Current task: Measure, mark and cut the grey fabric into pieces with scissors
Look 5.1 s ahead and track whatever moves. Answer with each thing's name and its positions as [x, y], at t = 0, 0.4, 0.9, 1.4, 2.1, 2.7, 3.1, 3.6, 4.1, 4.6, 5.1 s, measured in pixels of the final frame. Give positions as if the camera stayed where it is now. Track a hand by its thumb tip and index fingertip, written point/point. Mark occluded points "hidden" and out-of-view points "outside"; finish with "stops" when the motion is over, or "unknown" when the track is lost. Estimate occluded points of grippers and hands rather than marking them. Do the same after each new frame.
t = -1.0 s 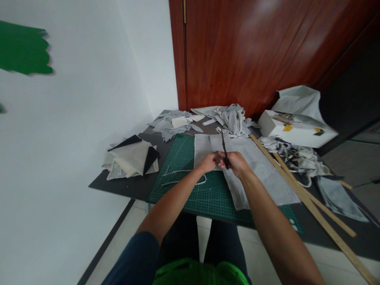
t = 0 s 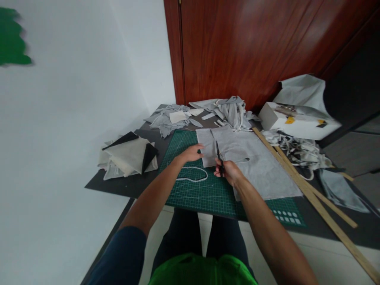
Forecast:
black scissors: [220, 161] [213, 168] [214, 184] [215, 193] [211, 184] [211, 183] [211, 183] [210, 179] [210, 179] [208, 175] [207, 171]
left hand: [204, 156]/[206, 149] [203, 163]/[205, 161] [201, 168]/[204, 169] [200, 168]/[203, 168] [199, 163]/[203, 165] [203, 163]/[204, 166] [202, 163]/[204, 165] [202, 164]/[203, 166] stops
right hand: [215, 160]/[216, 165] [209, 168]/[210, 174] [213, 184]/[212, 195] [215, 193]/[213, 206] [210, 184]/[210, 195] [209, 184]/[210, 195] [207, 187]/[210, 196] [208, 180]/[208, 191] [207, 180]/[209, 189] [205, 177]/[207, 185] [204, 173]/[206, 181]

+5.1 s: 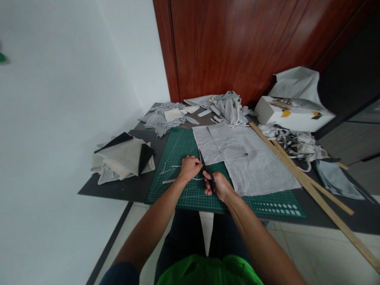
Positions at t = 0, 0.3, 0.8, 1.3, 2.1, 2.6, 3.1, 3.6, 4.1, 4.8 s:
black scissors: [206, 169] [206, 166] [204, 164] [203, 162] [201, 154] [201, 152] [200, 150] [199, 148] [199, 146] [198, 144]
right hand: [203, 172]/[205, 180] [204, 167]/[206, 177] [203, 165]/[204, 173] [202, 163]/[204, 170] [200, 156]/[201, 163] unknown

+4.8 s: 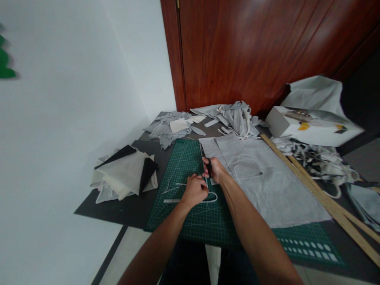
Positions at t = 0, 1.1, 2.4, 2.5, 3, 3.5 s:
black scissors: [206, 159] [204, 155] [218, 172] [219, 172] [226, 166] [236, 165]
folded grey fabric piece: [228, 157] [229, 157] [231, 159] [231, 159] [231, 159] [223, 164]
thin grey fabric strip: [216, 197] [216, 197] [214, 199] [211, 193] [204, 167] [188, 173]
thin grey fabric strip: [206, 179] [205, 176] [202, 168] [201, 167] [181, 156] [181, 156]
left hand: [204, 188]/[208, 192] [203, 188]/[208, 192] [203, 196]/[203, 178] [201, 185]/[201, 179] [200, 167]/[204, 161] [225, 181]/[221, 181]
right hand: [202, 159]/[204, 164] [201, 155]/[202, 158] [214, 185]/[218, 186] [215, 186]/[220, 188] [226, 182]/[228, 186] [233, 177]/[233, 181]

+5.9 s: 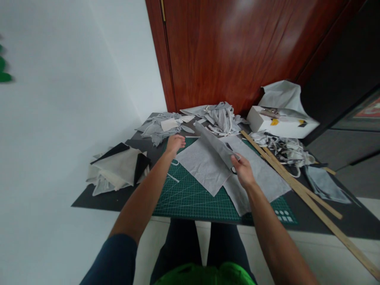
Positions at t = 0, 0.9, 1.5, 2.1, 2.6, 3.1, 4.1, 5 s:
folded grey fabric piece: [208, 160] [204, 164] [204, 162] [202, 165] [202, 167] [203, 165] [204, 166] [200, 165]
left hand: [184, 141]/[185, 140] [182, 158]/[181, 156] [182, 147]/[181, 145] [186, 143]/[184, 141] [191, 160]/[187, 147] [192, 159]/[182, 146] [188, 165]/[191, 154] [187, 162]/[187, 159]
right hand: [230, 157]/[226, 157] [214, 190]/[205, 184] [215, 156]/[215, 151] [211, 160]/[214, 160] [212, 161]/[217, 163] [214, 160]/[214, 162] unknown

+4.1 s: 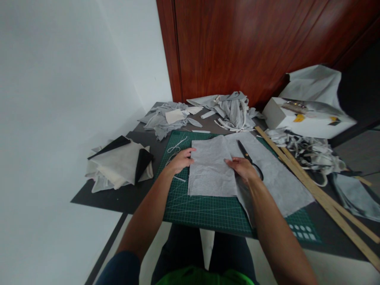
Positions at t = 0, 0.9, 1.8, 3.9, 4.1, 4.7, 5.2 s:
folded grey fabric piece: [212, 166] [208, 166] [209, 171] [158, 156] [129, 156] [121, 158] [119, 156]
left hand: [194, 163]/[197, 151] [193, 161]/[193, 157] [190, 157]/[191, 155] [147, 167]/[141, 147] [121, 172]/[116, 153] [126, 167]/[123, 156] [168, 160]/[168, 150]

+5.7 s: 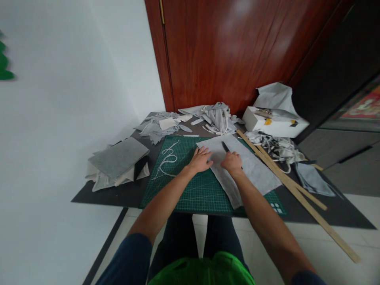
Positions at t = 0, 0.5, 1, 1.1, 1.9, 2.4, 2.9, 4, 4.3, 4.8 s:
black scissors: [229, 153] [229, 156] [221, 162] [222, 159] [229, 155] [206, 172] [207, 191] [205, 204] [203, 200] [203, 200]
large grey fabric sheet: [239, 169] [237, 169] [217, 163] [215, 162] [220, 151] [223, 155] stops
left hand: [211, 162]/[212, 153] [215, 167]/[215, 158] [212, 174]/[203, 169] [211, 171]/[206, 169] [214, 151]/[216, 148] [189, 163]/[192, 162] [194, 178]/[196, 180] stops
right hand: [225, 161]/[227, 156] [231, 167]/[233, 161] [223, 168]/[223, 170] [222, 169]/[222, 170] [224, 162]/[225, 162] [203, 173]/[206, 178] [206, 186]/[206, 195] [204, 201]/[205, 212] stops

